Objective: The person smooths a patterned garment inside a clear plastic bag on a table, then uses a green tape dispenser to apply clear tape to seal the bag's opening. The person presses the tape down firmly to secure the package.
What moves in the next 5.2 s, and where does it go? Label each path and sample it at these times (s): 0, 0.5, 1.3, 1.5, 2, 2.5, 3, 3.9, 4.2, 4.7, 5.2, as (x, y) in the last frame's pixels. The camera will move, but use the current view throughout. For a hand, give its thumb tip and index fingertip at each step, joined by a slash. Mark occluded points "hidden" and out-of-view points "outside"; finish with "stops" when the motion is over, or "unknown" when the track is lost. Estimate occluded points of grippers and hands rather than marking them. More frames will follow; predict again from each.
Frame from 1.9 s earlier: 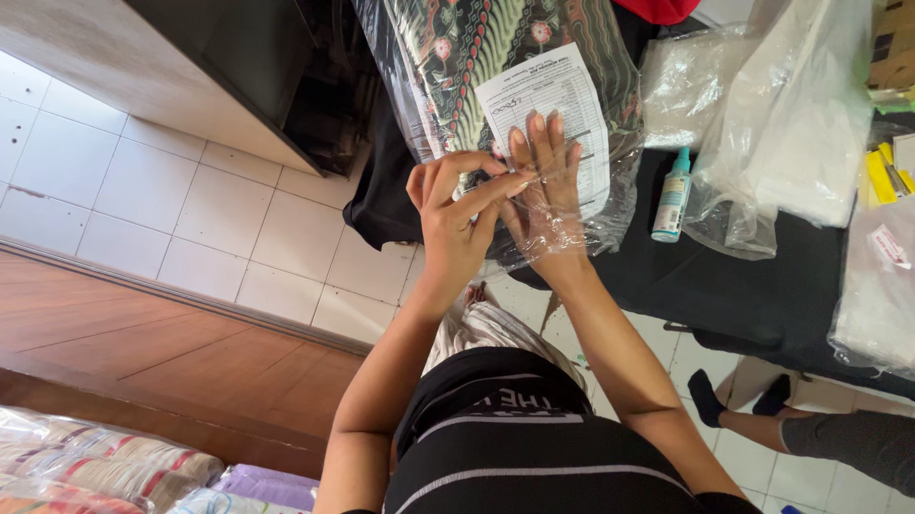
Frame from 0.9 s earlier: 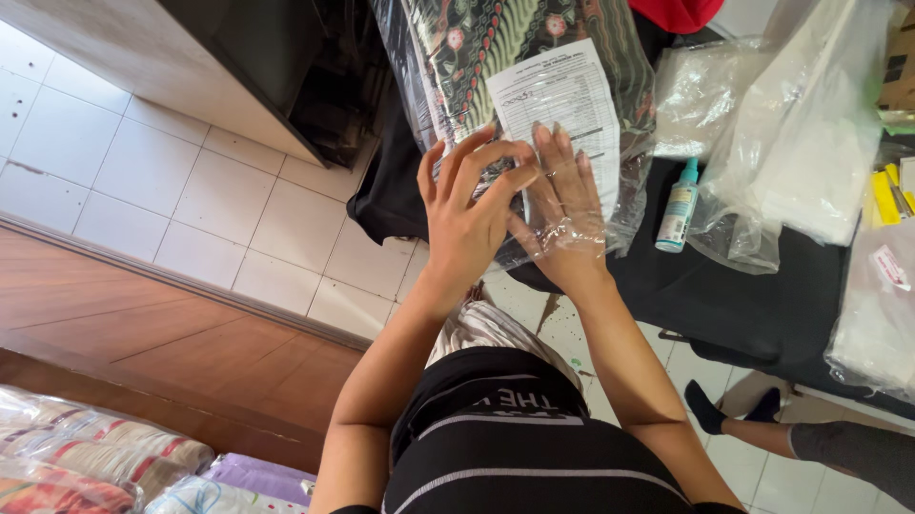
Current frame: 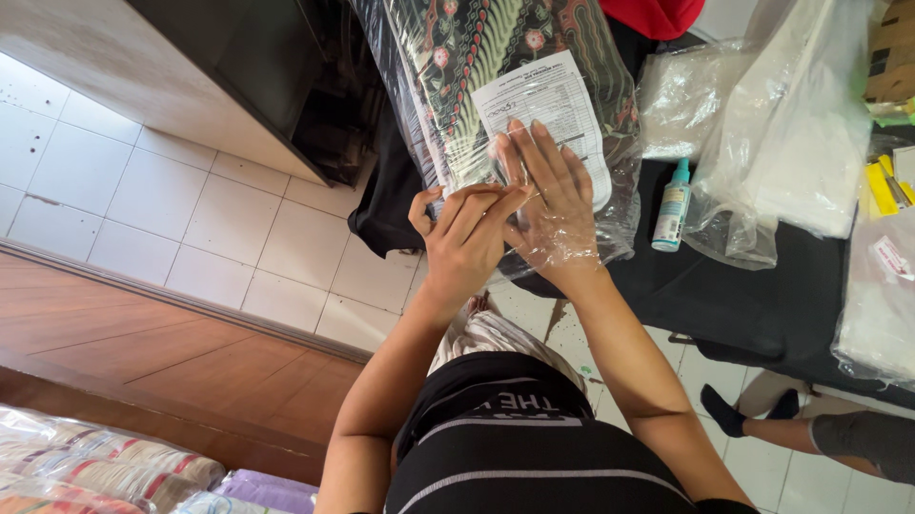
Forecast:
white printed paper slip: (548, 137) (547, 138) (548, 137) (552, 139) (555, 147) (555, 155) (548, 164) (528, 138) (522, 136) (527, 126) (531, 125)
patterned garment in clear plastic bag: (508, 100) (506, 100) (516, 94) (518, 97) (524, 105) (521, 110) (524, 118) (510, 105) (505, 104) (517, 95) (521, 96)
left hand: (499, 202)/(521, 186) (506, 201)/(525, 186) (500, 202)/(526, 188) (527, 192)/(524, 151) (523, 128)/(531, 79) (538, 145)/(535, 103) (568, 184)/(569, 144) (546, 234)/(528, 162) (513, 212)/(522, 165) (513, 205)/(512, 135) (516, 229)/(528, 141)
right hand: (488, 207)/(506, 140) (491, 215)/(501, 135) (498, 209)/(510, 139) (510, 205)/(516, 142) (519, 199)/(518, 148) (511, 248)/(535, 201) (723, 296)/(726, 275) (547, 204)/(605, 149) (576, 196)/(599, 157) (559, 229)/(626, 149) (553, 191)/(570, 136)

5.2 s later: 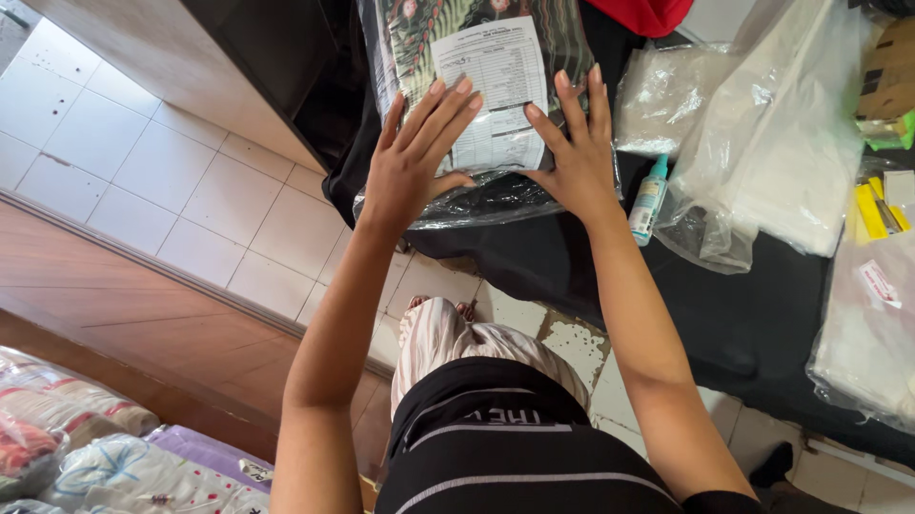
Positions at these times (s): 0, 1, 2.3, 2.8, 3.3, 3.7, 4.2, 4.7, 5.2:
white printed paper slip: (490, 97) (491, 104) (491, 121) (494, 108) (489, 107) (492, 124) (488, 118) (487, 105) (480, 107)
patterned garment in clear plastic bag: (480, 67) (475, 65) (473, 81) (480, 69) (470, 68) (466, 63) (451, 43) (445, 29) (446, 33)
left hand: (468, 196)/(475, 101) (460, 127)/(455, 78) (473, 118)/(468, 81) (473, 195)/(441, 138) (441, 119)/(422, 70) (446, 69)/(421, 27) (468, 81)/(486, 50) (483, 103)/(478, 40) (479, 107)/(480, 40)
right hand: (516, 171)/(523, 108) (550, 139)/(564, 86) (523, 111)/(518, 75) (558, 188)/(576, 147) (589, 77)/(576, 37) (535, 84)/(533, 42) (535, 77)/(522, 43) (531, 39)/(516, 18) (483, 144)/(488, 118)

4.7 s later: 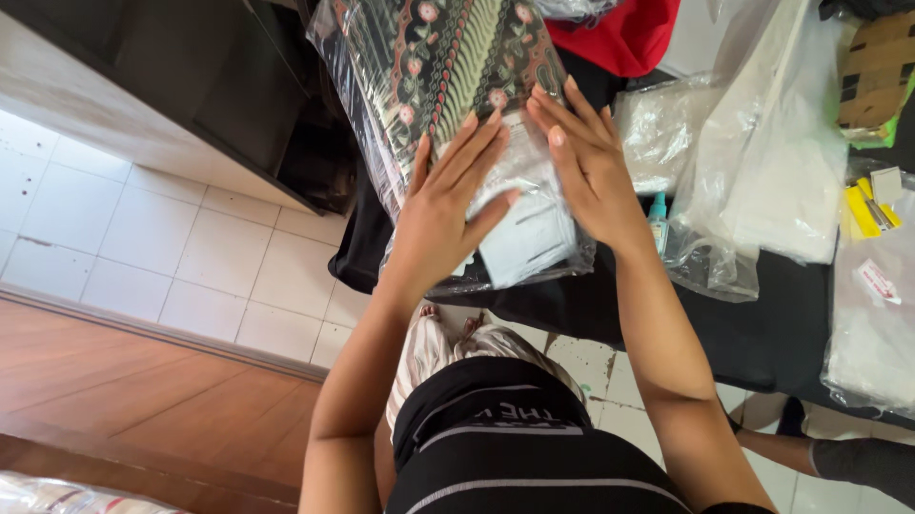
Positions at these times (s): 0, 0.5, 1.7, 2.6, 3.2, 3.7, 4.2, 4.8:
patterned garment in clear plastic bag: (465, 128) (467, 135) (482, 140) (489, 141) (486, 135) (480, 137) (472, 137) (468, 130)
left hand: (513, 202)/(501, 138) (506, 202)/(502, 136) (496, 171)/(501, 152) (506, 209)/(515, 165) (485, 192)/(497, 141) (485, 193)/(502, 148) (469, 185)/(482, 146) (482, 219)/(495, 173)
right hand: (556, 133)/(532, 104) (517, 242)/(520, 218) (490, 235)/(515, 187) (492, 234)/(514, 157) (480, 235)/(511, 154) (476, 250)/(506, 156) (474, 251)/(500, 170) (471, 245)/(497, 153)

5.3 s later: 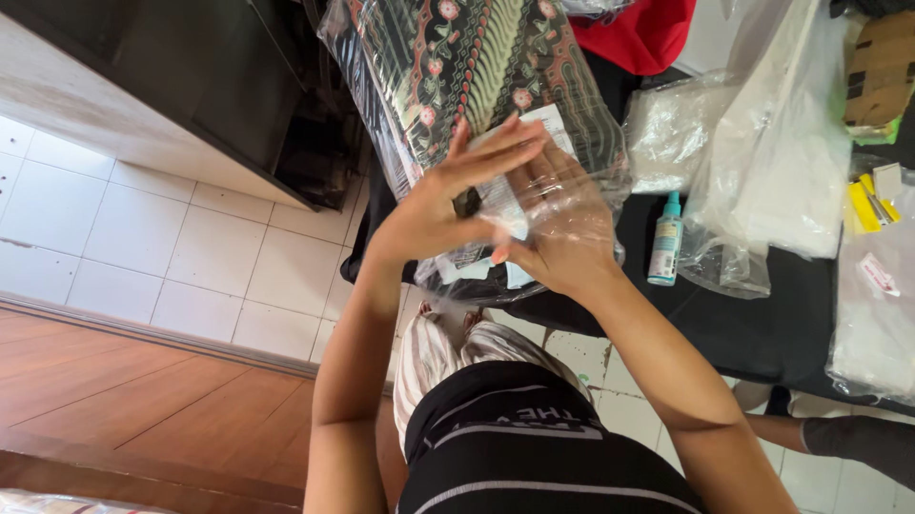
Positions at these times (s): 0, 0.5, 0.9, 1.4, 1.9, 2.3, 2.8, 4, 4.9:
left hand: (506, 216)/(536, 151) (523, 184)/(534, 153) (492, 214)/(488, 169) (477, 188)/(470, 152) (495, 201)/(489, 155) (495, 196)/(500, 157) (493, 197)/(497, 159) (522, 194)/(460, 117) (493, 218)/(498, 192)
right hand: (485, 246)/(513, 149) (487, 265)/(516, 162) (483, 286)/(501, 166) (481, 282)/(501, 168) (478, 262)/(503, 166) (478, 262)/(507, 160) (479, 260)/(501, 146) (482, 242)/(498, 131) (478, 276)/(503, 159)

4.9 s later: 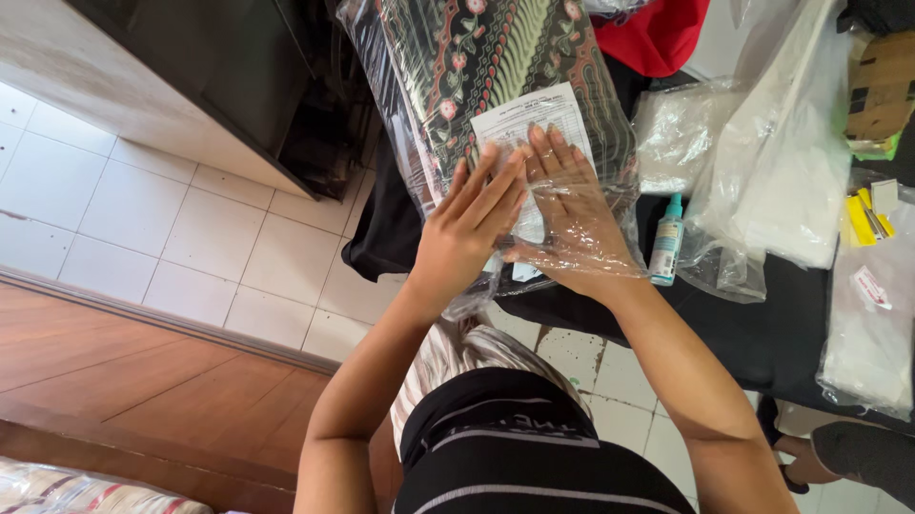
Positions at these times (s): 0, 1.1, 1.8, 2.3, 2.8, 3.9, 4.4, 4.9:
white printed paper slip: (539, 178) (523, 149) (532, 158) (521, 153) (506, 136) (508, 138) (502, 126) (508, 131)
patterned garment in clear plastic bag: (500, 120) (490, 103) stops
left hand: (515, 206)/(522, 180) (494, 185)/(503, 158) (484, 128)/(483, 63) (516, 207)/(512, 158) (510, 207)/(515, 174) (512, 201)/(508, 139) (504, 190)/(506, 156) (466, 125)/(471, 78)
right hand: (498, 263)/(529, 148) (487, 220)/(510, 106) (488, 234)/(520, 126) (484, 263)/(518, 132) (470, 256)/(499, 112) (477, 260)/(509, 137) (468, 253)/(498, 122) (478, 248)/(503, 117)

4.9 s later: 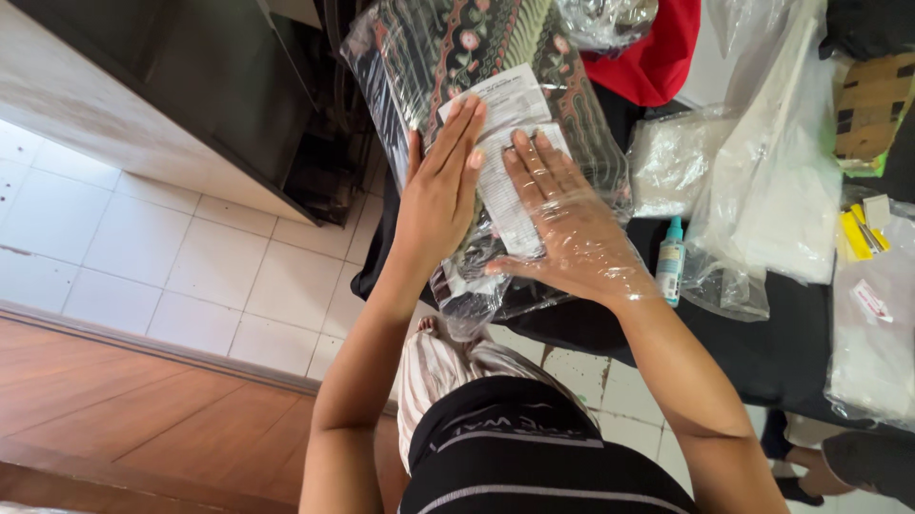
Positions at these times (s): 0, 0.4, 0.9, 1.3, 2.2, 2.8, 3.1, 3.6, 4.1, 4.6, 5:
left hand: (474, 154)/(479, 107) (479, 142)/(481, 97) (487, 203)/(488, 171) (486, 177)/(487, 155) (517, 195)/(443, 123) (507, 180)/(444, 99) (498, 174)/(459, 106) (500, 187)/(455, 119) (498, 198)/(511, 151) (506, 199)/(463, 123) (509, 203)/(496, 140)
right hand: (486, 274)/(511, 146) (489, 281)/(514, 150) (486, 295)/(504, 162) (487, 292)/(501, 162) (479, 270)/(503, 142) (489, 271)/(507, 156) (488, 285)/(513, 161) (483, 285)/(509, 166) (489, 293)/(508, 168) (481, 283)/(505, 169) (492, 300)/(518, 180)

